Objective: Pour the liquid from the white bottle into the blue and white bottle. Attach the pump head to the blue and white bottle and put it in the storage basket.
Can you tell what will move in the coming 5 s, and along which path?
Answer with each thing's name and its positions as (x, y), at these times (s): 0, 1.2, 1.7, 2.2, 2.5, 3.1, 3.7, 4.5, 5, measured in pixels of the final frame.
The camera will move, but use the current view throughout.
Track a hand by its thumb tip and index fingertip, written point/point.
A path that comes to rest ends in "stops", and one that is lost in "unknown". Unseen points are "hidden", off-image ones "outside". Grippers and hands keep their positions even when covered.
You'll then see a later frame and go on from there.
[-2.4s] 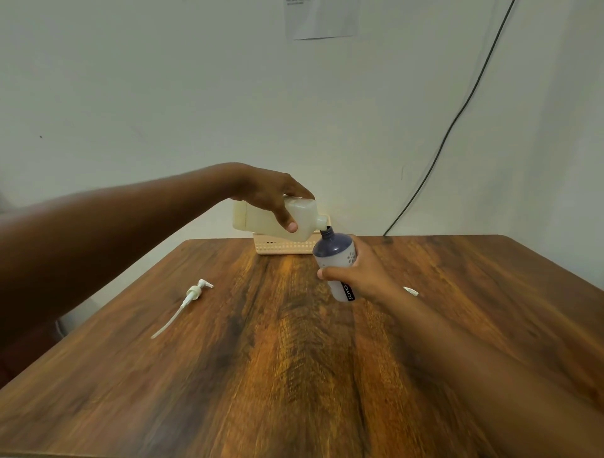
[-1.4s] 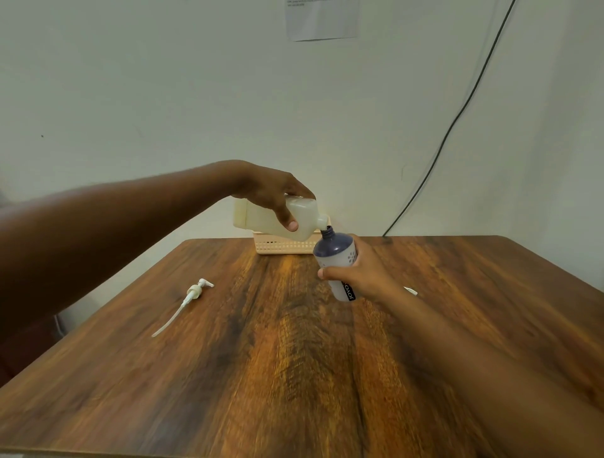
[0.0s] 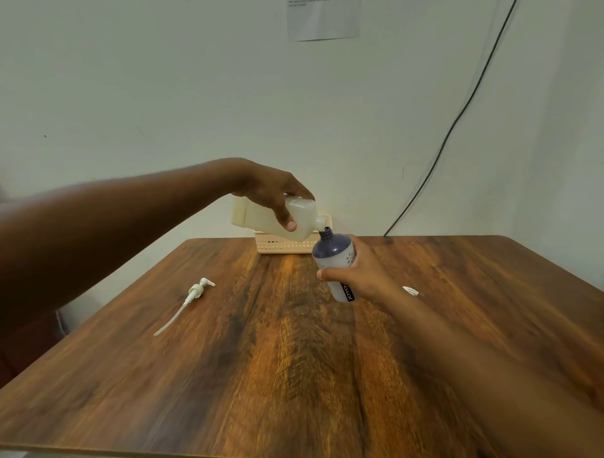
translucent white bottle: (275, 214) (254, 247) (203, 286) (212, 281) stops
blue and white bottle: (336, 266) (321, 255) (294, 269) (309, 270) (357, 270) (449, 278) (423, 282) (306, 268) (302, 265)
white pump head with short straight tube: (411, 291) (411, 291) (411, 291) (411, 291) (411, 291) (411, 291) (369, 280) (277, 156) (291, 178)
left hand: (296, 226)/(311, 205) (270, 239)/(274, 219) (215, 282)/(220, 257) (222, 268)/(215, 240) (279, 229)/(265, 202) (418, 284)/(406, 281) (373, 276)/(377, 272) (282, 153)/(273, 133) (297, 174)/(290, 151)
right hand: (318, 272)/(332, 241) (300, 258)/(317, 234) (275, 273)/(293, 248) (289, 272)/(308, 246) (335, 271)/(355, 246) (424, 278)/(449, 255) (399, 282)/(423, 257) (284, 272)/(302, 244) (282, 269)/(299, 240)

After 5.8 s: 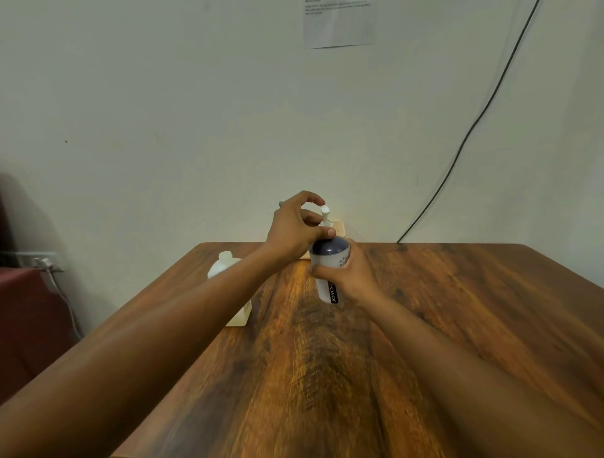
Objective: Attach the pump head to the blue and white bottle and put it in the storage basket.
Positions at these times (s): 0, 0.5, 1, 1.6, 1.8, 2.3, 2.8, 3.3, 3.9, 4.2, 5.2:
blue and white bottle: (331, 267) (336, 267) (339, 266) (342, 268) (343, 268) (344, 281) (331, 255) (307, 208) (302, 220) (300, 227) (300, 226)
white pump head with short straight tube: (327, 223) (331, 223) (336, 223) (342, 224) (340, 222) (340, 234) (328, 217) (308, 179) (302, 200) (300, 210) (299, 211)
left hand: (333, 230)/(323, 206) (338, 229)/(327, 224) (338, 226)/(332, 220) (339, 228)/(347, 221) (351, 228)/(347, 222) (341, 241)/(345, 235) (323, 213)/(311, 194) (265, 193)/(253, 170) (252, 220)/(244, 203) (251, 229)/(244, 213) (225, 260)/(225, 243)
right hand: (309, 268)/(327, 241) (314, 266)/(333, 240) (316, 265)/(336, 239) (321, 265)/(337, 241) (320, 265)/(336, 240) (333, 283)/(329, 262) (319, 253)/(331, 233) (300, 208)/(309, 190) (298, 221)/(303, 207) (297, 230)/(301, 217) (263, 239)/(278, 218)

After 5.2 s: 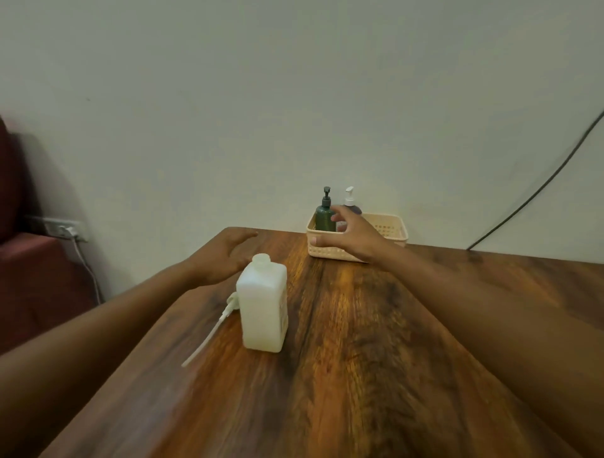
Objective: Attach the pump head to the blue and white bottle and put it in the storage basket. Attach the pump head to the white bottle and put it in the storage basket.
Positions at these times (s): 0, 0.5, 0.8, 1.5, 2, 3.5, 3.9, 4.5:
translucent white bottle: (263, 305) (263, 305) (268, 303) (383, 313) (414, 331) (422, 313) (422, 306) (413, 297)
white pump head with long curved tube: (230, 307) (230, 307) (232, 308) (272, 292) (451, 81) (468, 242) (468, 235) (459, 222)
left hand: (257, 257)/(257, 234) (252, 272)/(253, 251) (247, 293)/(241, 274) (281, 278)/(279, 268) (426, 72)/(393, 36) (458, 248)/(436, 213) (461, 237)/(434, 226) (436, 223)/(441, 212)
right hand: (310, 237)/(327, 208) (246, 311)/(286, 248) (251, 306)/(275, 267) (372, 313)/(393, 271) (402, 331)/(425, 283) (410, 306)/(434, 259) (410, 297)/(438, 255) (403, 285)/(430, 242)

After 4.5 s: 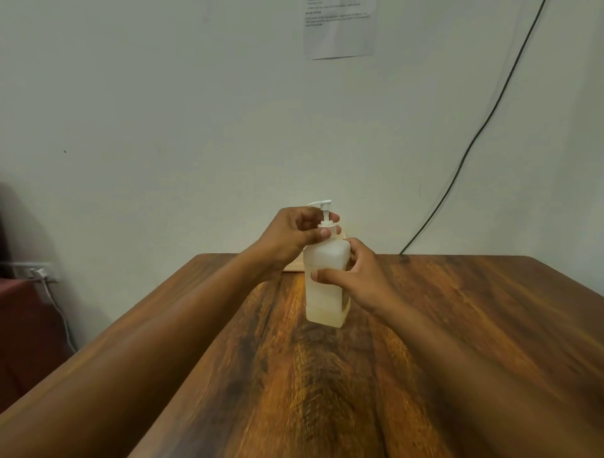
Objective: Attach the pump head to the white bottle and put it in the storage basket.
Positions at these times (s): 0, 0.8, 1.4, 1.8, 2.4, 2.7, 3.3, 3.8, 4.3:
translucent white bottle: (327, 281) (321, 279) (320, 289) (329, 281) (328, 288) (324, 287) (323, 219) (335, 217) (372, 226)
white pump head with long curved tube: (327, 225) (317, 220) (320, 223) (326, 221) (326, 222) (320, 224) (324, 187) (333, 189) (369, 201)
left hand: (329, 229)/(334, 222) (328, 224)/(326, 221) (327, 227)/(329, 228) (333, 228)/(326, 220) (333, 225)/(335, 236) (317, 226)/(326, 233) (287, 231)/(274, 203) (295, 236)/(285, 213) (316, 236)/(308, 214)
right hand: (312, 270)/(333, 242) (309, 269)/(319, 241) (311, 279)/(313, 253) (311, 270)/(330, 241) (320, 275)/(313, 247) (317, 276)/(308, 248) (317, 215)/(327, 194) (331, 212)/(338, 195) (369, 222)/(374, 206)

